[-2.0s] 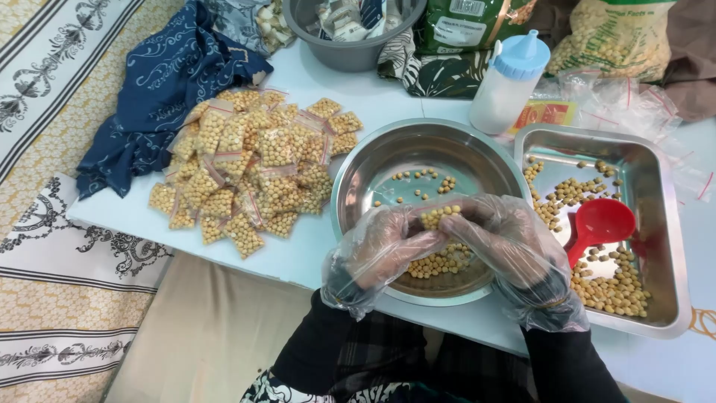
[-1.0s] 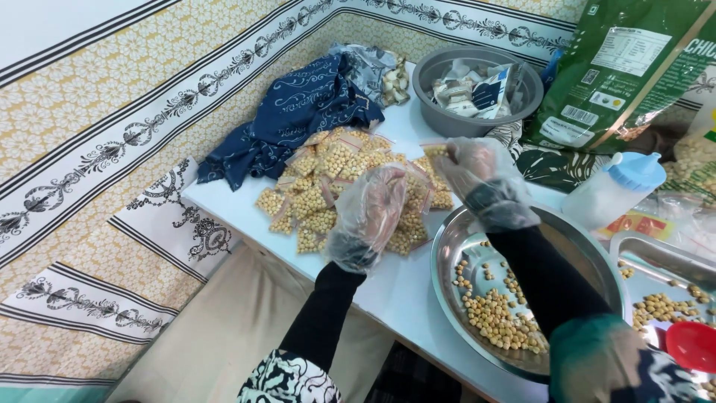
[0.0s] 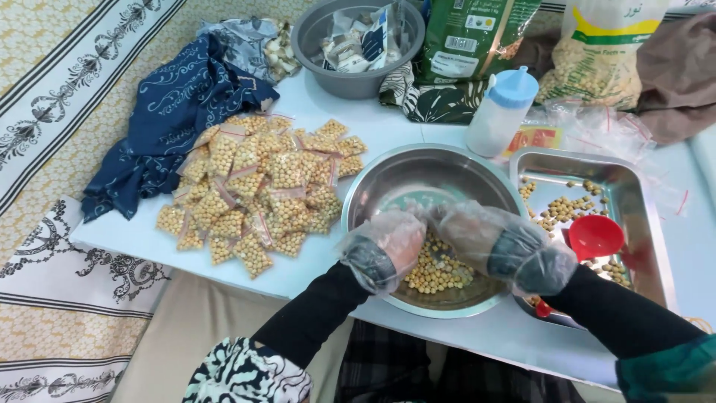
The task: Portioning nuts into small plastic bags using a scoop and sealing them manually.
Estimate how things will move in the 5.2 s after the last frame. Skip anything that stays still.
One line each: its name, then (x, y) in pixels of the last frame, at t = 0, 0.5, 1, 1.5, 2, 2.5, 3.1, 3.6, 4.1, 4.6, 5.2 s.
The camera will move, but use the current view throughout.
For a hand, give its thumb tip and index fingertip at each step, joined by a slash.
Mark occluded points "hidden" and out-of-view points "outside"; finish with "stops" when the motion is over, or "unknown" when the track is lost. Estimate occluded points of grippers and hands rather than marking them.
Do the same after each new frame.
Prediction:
small clear zip bag: hidden hidden hidden hidden hidden hidden hidden hidden (639, 178) (555, 256) (458, 241)
left hand: (400, 212)/(411, 209) (380, 209)/(401, 204) (471, 228)/(497, 260) (600, 215)/(605, 198) (648, 209)/(666, 194) (636, 145)/(613, 115) (660, 157)/(651, 128) (626, 172)/(615, 166) (613, 200)/(596, 195) (545, 254)/(544, 244) (469, 244)/(450, 203)
right hand: (437, 224)/(425, 228) (452, 194)/(454, 215) (472, 244)/(475, 247) (648, 196)/(634, 183) (653, 219)/(653, 195) (672, 209)/(654, 206) (688, 192)/(684, 185) (653, 179)/(674, 154) (658, 184)/(657, 181) (568, 266)/(570, 266) (467, 245)/(455, 235)

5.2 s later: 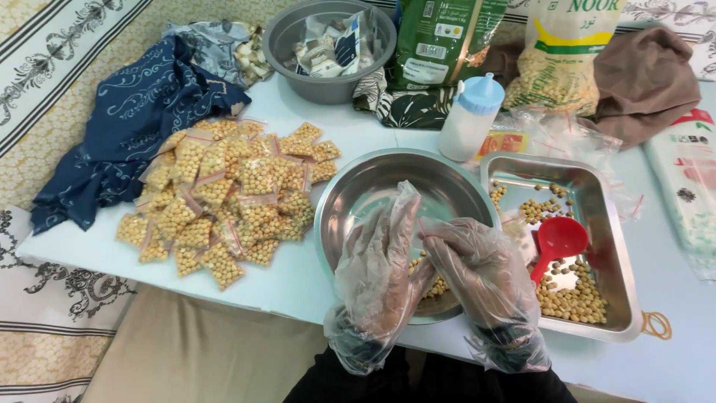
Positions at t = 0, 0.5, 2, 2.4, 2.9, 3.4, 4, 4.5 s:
small clear zip bag: (422, 235) (416, 237) (402, 260) (402, 259) (401, 258) (384, 256) (402, 259) (405, 261)
handful of round yellow nuts: hidden hidden hidden (437, 238) (421, 240) (429, 244) (439, 249) (423, 237)
left hand: (434, 238)/(413, 196) (433, 237)/(411, 201) (417, 263)/(398, 231) (420, 262)/(393, 232) (414, 262)/(392, 232) (405, 254)/(383, 227) (406, 253)/(396, 236) (412, 255)/(399, 240)
right hand: (430, 238)/(419, 230) (436, 238)/(424, 231) (427, 270)/(435, 277) (428, 247)/(417, 239) (427, 241)/(414, 229) (420, 279)/(409, 255) (446, 247)/(440, 263) (422, 249)/(417, 225)

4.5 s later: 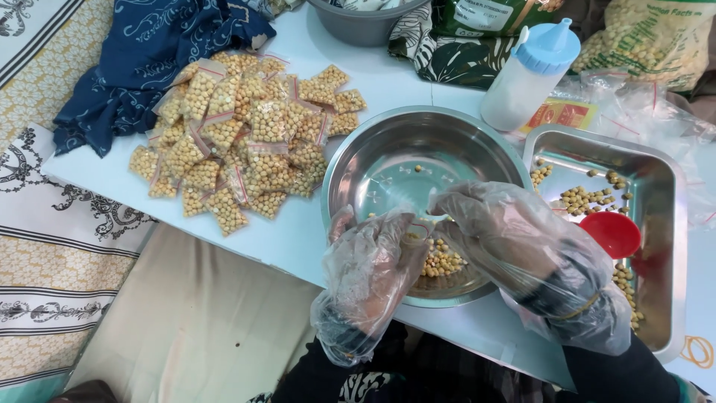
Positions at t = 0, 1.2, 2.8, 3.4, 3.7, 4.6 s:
small clear zip bag: (413, 242) (416, 241) (414, 235) (426, 194) (432, 195) (427, 193)
left hand: (422, 237)/(410, 218) (427, 242)/(411, 223) (430, 237)/(424, 212) (422, 216)/(424, 187) (454, 225)/(443, 189) (450, 215)/(438, 183)
right hand: (435, 231)/(435, 203) (476, 218)/(439, 205) (437, 229)/(428, 214) (430, 211)/(436, 220) (435, 212)/(438, 216) (428, 215)/(429, 202)

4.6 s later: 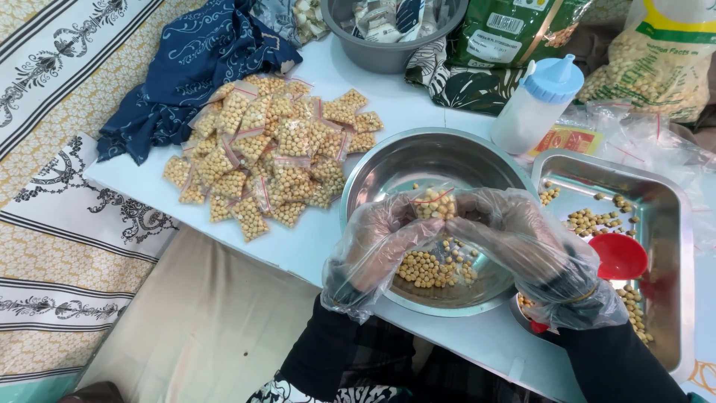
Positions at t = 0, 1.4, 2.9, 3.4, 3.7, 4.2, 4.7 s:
small clear zip bag: (434, 206) (429, 225) (429, 235) (432, 232) (426, 233) (424, 235) (430, 238)
left hand: (455, 226)/(445, 197) (423, 241)/(431, 230) (423, 261)/(425, 249) (429, 251)/(431, 245) (401, 238)/(406, 230) (419, 231)/(424, 235) (412, 236)/(421, 229)
right hand: (435, 226)/(436, 215) (435, 236)/(441, 236) (437, 247)/(440, 253) (438, 243)/(444, 256) (444, 235)/(436, 246) (444, 232)/(435, 247) (450, 227)/(439, 239)

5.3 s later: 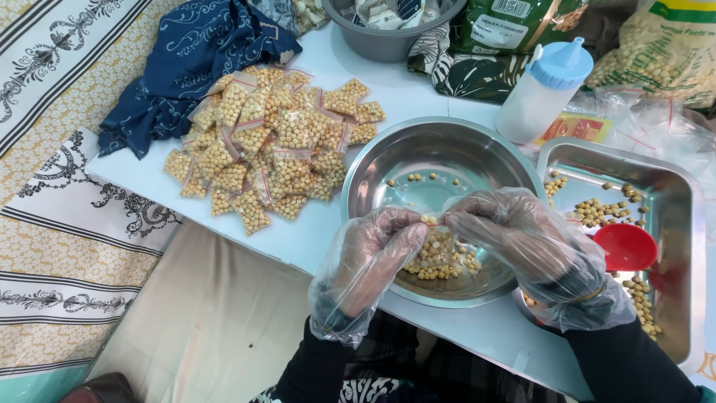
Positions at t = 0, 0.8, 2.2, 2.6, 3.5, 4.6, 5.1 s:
small clear zip bag: (434, 233) (430, 241) (438, 238) (440, 236) (441, 241) (447, 227) (445, 219)
left hand: (425, 228)/(431, 226) (430, 233)/(430, 241) (429, 228)/(432, 231) (424, 231)/(427, 225) (428, 233)/(432, 238) (454, 243)/(452, 230) (458, 237)/(457, 232)
right hand: (448, 218)/(443, 228) (433, 230)/(429, 231) (446, 213)/(446, 218) (452, 218)/(460, 233) (449, 227)/(455, 234) (432, 229)/(435, 239) (468, 219)/(440, 209)

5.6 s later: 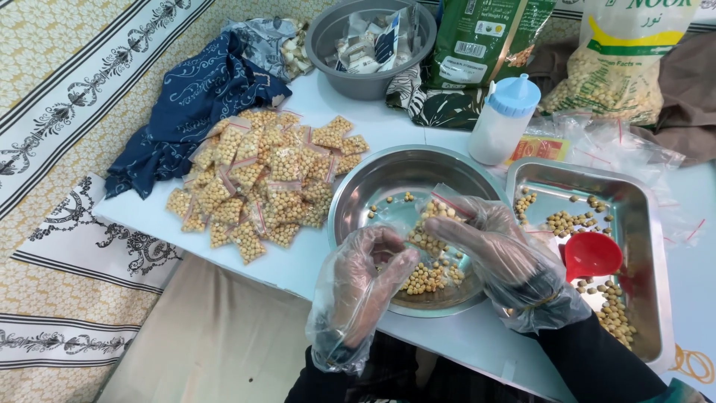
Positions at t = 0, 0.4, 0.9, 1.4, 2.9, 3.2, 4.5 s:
small clear zip bag: (434, 222) (420, 224) (403, 236) (402, 238) (371, 224) (334, 198) hidden
left hand: (417, 255)/(408, 242) (431, 255)/(414, 212) (407, 254)/(396, 212) (411, 247)/(420, 225) (368, 252)/(357, 231) (345, 216)/(344, 224) (355, 175)/(343, 154)
right hand: (424, 224)/(412, 210) (422, 244)/(410, 208) (419, 241)/(419, 229) (415, 239)/(416, 241) (392, 240)/(386, 234) (343, 197)/(350, 201) (404, 157)/(389, 146)

